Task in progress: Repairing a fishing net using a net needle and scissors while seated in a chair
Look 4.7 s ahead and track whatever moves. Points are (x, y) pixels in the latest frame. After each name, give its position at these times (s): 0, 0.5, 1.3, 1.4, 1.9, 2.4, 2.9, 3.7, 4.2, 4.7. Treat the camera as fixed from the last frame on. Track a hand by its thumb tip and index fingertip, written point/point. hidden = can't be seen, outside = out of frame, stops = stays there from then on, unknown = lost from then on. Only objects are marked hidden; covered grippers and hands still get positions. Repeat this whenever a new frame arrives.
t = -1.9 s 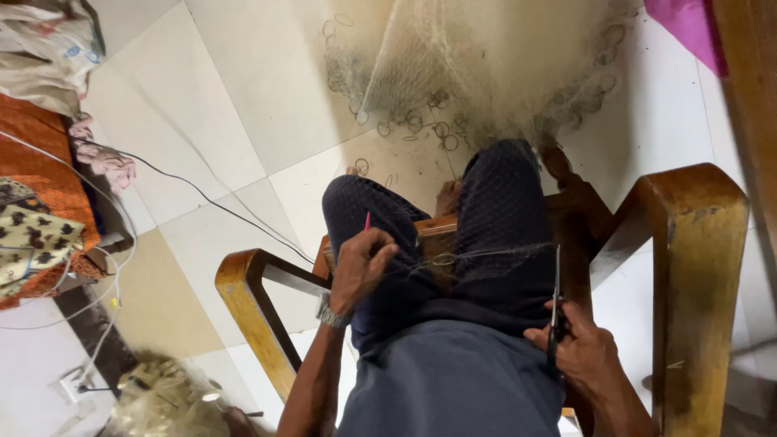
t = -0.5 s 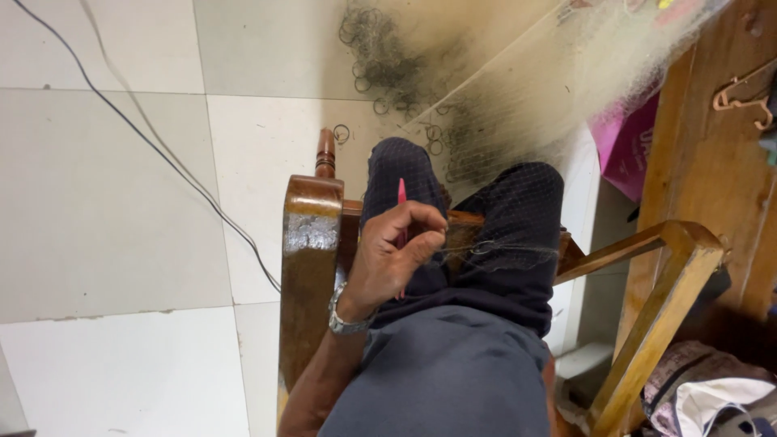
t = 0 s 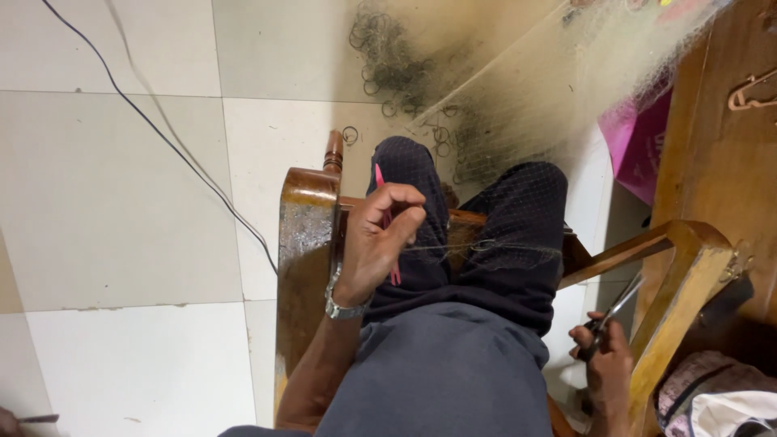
pink net needle: (387, 222) (457, 197) (406, 196) (392, 203) (391, 211) (349, 261) (407, 283) (281, 225) (279, 241) (293, 262)
black-handled scissors: (607, 318) (590, 323) (543, 311) (547, 306) (537, 303) (559, 358) (430, 318) (322, 260) (331, 268) (344, 298)
translucent fishing net: (532, 115) (551, 120) (534, 111) (531, 111) (532, 116) (541, 112) (584, 121) (584, 122) (592, 125) (579, 121)
left hand: (421, 206)/(424, 204) (477, 219)/(482, 210) (445, 213)/(453, 206) (432, 222)/(440, 213) (427, 234)/(432, 223) (390, 291)/(393, 271) (445, 309)/(446, 297) (324, 232)/(310, 218) (334, 235)/(308, 213) (343, 271)/(329, 249)
right hand: (584, 330)/(589, 317) (591, 349)/(560, 320) (540, 333)/(518, 310) (532, 324)/(525, 304) (516, 321)/(538, 305) (552, 379)/(553, 353) (443, 357)/(419, 309) (474, 269)/(478, 245) (504, 251)/(505, 238) (386, 311)/(354, 309)

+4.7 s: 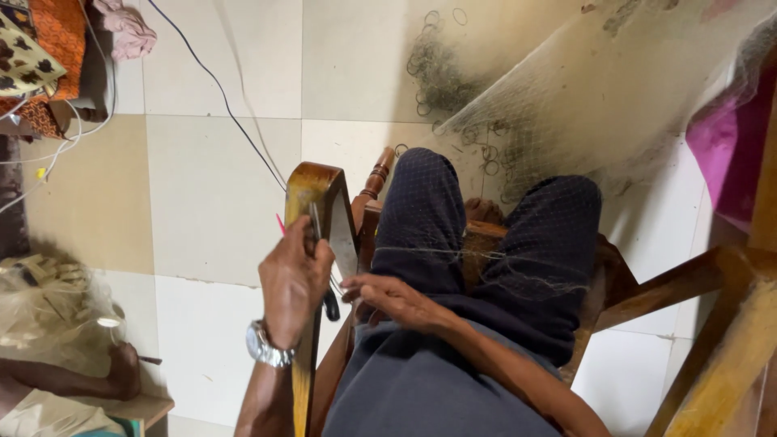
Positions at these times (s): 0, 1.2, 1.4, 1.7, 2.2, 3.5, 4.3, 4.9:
pink net needle: (283, 228) (425, 183) (419, 196) (416, 201) (409, 202) (405, 205) (460, 172) (473, 174)
black-handled scissors: (323, 267) (513, 276) (503, 275) (483, 272) (472, 261) (476, 248) (475, 271) (472, 256)
translucent fishing net: (561, 119) (584, 122) (583, 123) (572, 121) (554, 117) (554, 117) (562, 124) (559, 124)
left hand: (325, 244)/(315, 223) (460, 203)/(437, 210) (442, 214)/(438, 214) (440, 217)/(440, 216) (435, 217)/(437, 217) (434, 218)/(434, 219) (453, 196)/(451, 201) (463, 195)/(453, 195)
right hand: (360, 287)/(337, 283) (501, 313)/(492, 275) (493, 309)/(483, 277) (489, 296)/(468, 280) (482, 280)/(460, 273) (480, 272)/(465, 259) (473, 306)/(479, 280) (474, 289)/(484, 264)

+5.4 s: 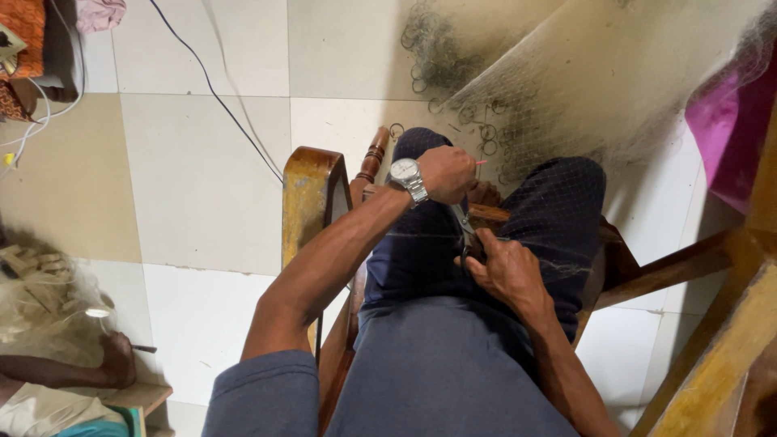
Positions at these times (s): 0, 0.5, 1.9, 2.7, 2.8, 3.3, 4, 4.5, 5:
pink net needle: (478, 163) (442, 114) (398, 176) (400, 179) (405, 180) (406, 182) (405, 183) (401, 181) (410, 234)
black-handled scissors: (467, 234) (480, 252) (446, 235) (479, 273) (481, 272) (473, 252) (482, 236) (581, 268) (586, 319)
translucent fishing net: (559, 100) (554, 99) (543, 98) (547, 102) (549, 104) (547, 104) (548, 101) (575, 106) (602, 101)
left hand: (465, 188)/(455, 186) (465, 154)/(458, 151) (426, 204)/(415, 195) (427, 206)/(418, 197) (429, 208)/(423, 198) (427, 207)/(424, 199) (427, 208)/(424, 199) (426, 208)/(426, 198) (426, 228)/(444, 208)
right hand: (466, 261)/(475, 235) (472, 288)/(483, 261) (445, 240)/(432, 244) (477, 293)/(462, 284) (474, 293)/(467, 285) (479, 290)/(481, 266) (486, 270)/(496, 245) (552, 305)/(571, 275) (569, 342)/(592, 331)

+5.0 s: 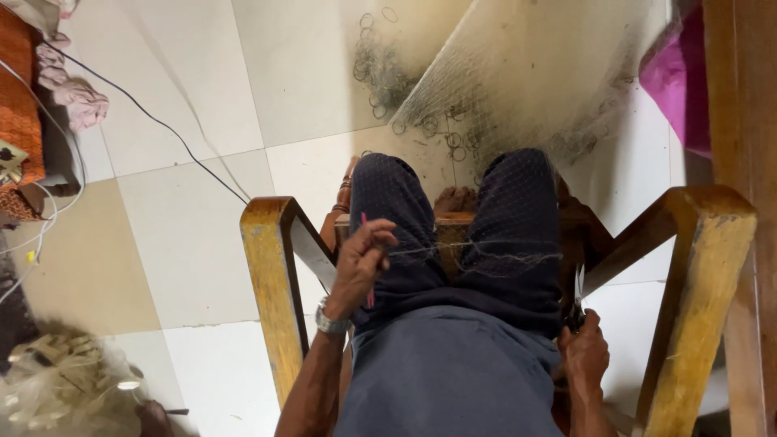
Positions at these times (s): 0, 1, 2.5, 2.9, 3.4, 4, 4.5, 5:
pink net needle: (367, 257) (435, 251) (433, 257) (531, 205) (604, 219) (531, 208) (508, 224) (481, 224)
translucent fishing net: (510, 100) (500, 99) (490, 92) (486, 94) (496, 92) (514, 88) stops
left hand: (381, 248)/(393, 226) (433, 237)/(454, 231) (387, 276)/(394, 271) (363, 261)/(369, 265) (379, 246)/(380, 251) (412, 205)/(412, 207) (406, 207)/(406, 206) (407, 214)/(408, 213)
right hand: (566, 330)/(587, 314) (443, 272)/(452, 246) (446, 279)/(439, 279) (534, 199)/(521, 199) (611, 215)/(590, 201) (529, 219)/(517, 210) (509, 234)/(495, 229) (491, 233)/(482, 225)

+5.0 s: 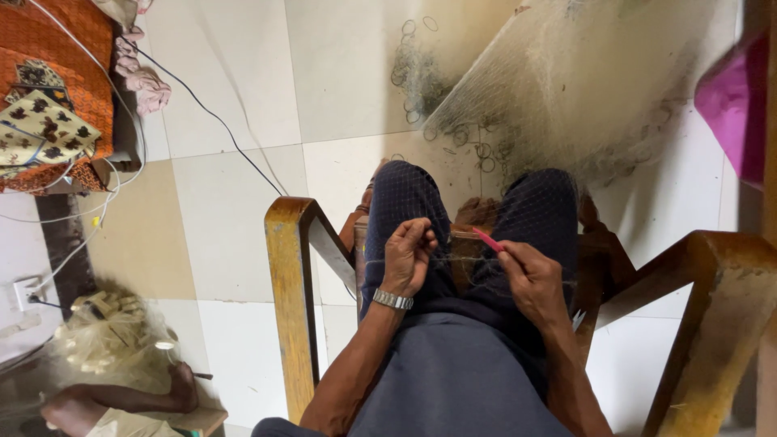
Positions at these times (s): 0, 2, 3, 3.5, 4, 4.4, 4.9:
pink net needle: (492, 243) (336, 328) (344, 383) (340, 380) (346, 379) (353, 366) (347, 368)
translucent fishing net: (541, 109) (480, 123) (483, 133) (479, 133) (496, 127) (505, 125) (503, 126)
left hand: (423, 223)/(425, 222) (418, 235)/(419, 240) (414, 234)/(409, 242) (402, 225)/(406, 236) (431, 227)/(422, 223) (432, 226)/(429, 220) (423, 232)/(422, 228)
right hand: (501, 253)/(493, 243) (347, 318)/(344, 313) (354, 380)/(354, 380) (352, 379)/(351, 375) (358, 378)/(357, 375) (363, 365)/(364, 363) (360, 366)/(360, 362)

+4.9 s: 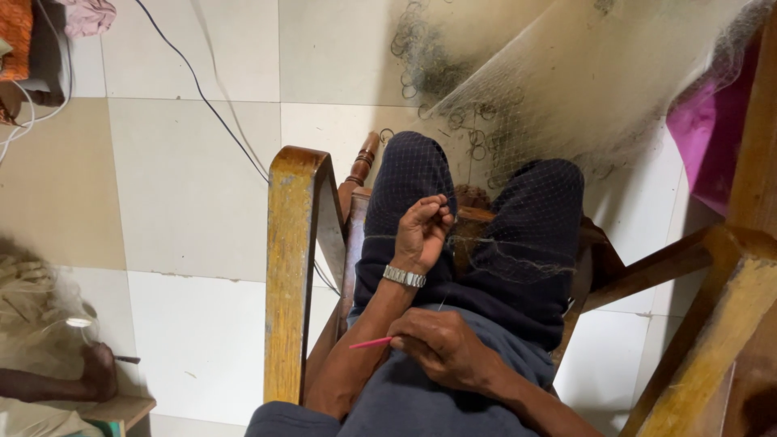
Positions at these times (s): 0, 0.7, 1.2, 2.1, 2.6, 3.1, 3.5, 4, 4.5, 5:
pink net needle: (376, 342) (339, 373) (372, 363) (423, 354) (427, 340) (414, 291) (457, 207) (450, 205) (456, 208) (463, 211)
left hand: (437, 206)/(436, 201) (428, 212)/(423, 209) (448, 209)/(447, 202) (463, 209)/(459, 201) (443, 190)/(445, 192) (433, 202)/(436, 202) (432, 202)/(436, 200) (433, 203)/(436, 206) (432, 203)/(436, 203) (432, 198)/(436, 199)
right hand: (392, 340)/(389, 336) (358, 367)/(355, 367) (388, 360)/(386, 356) (441, 350)/(435, 350) (447, 336)/(440, 335) (430, 293)/(424, 287) (478, 208)/(476, 207) (466, 205)/(460, 203) (475, 215)/(473, 214) (480, 218)/(478, 216)

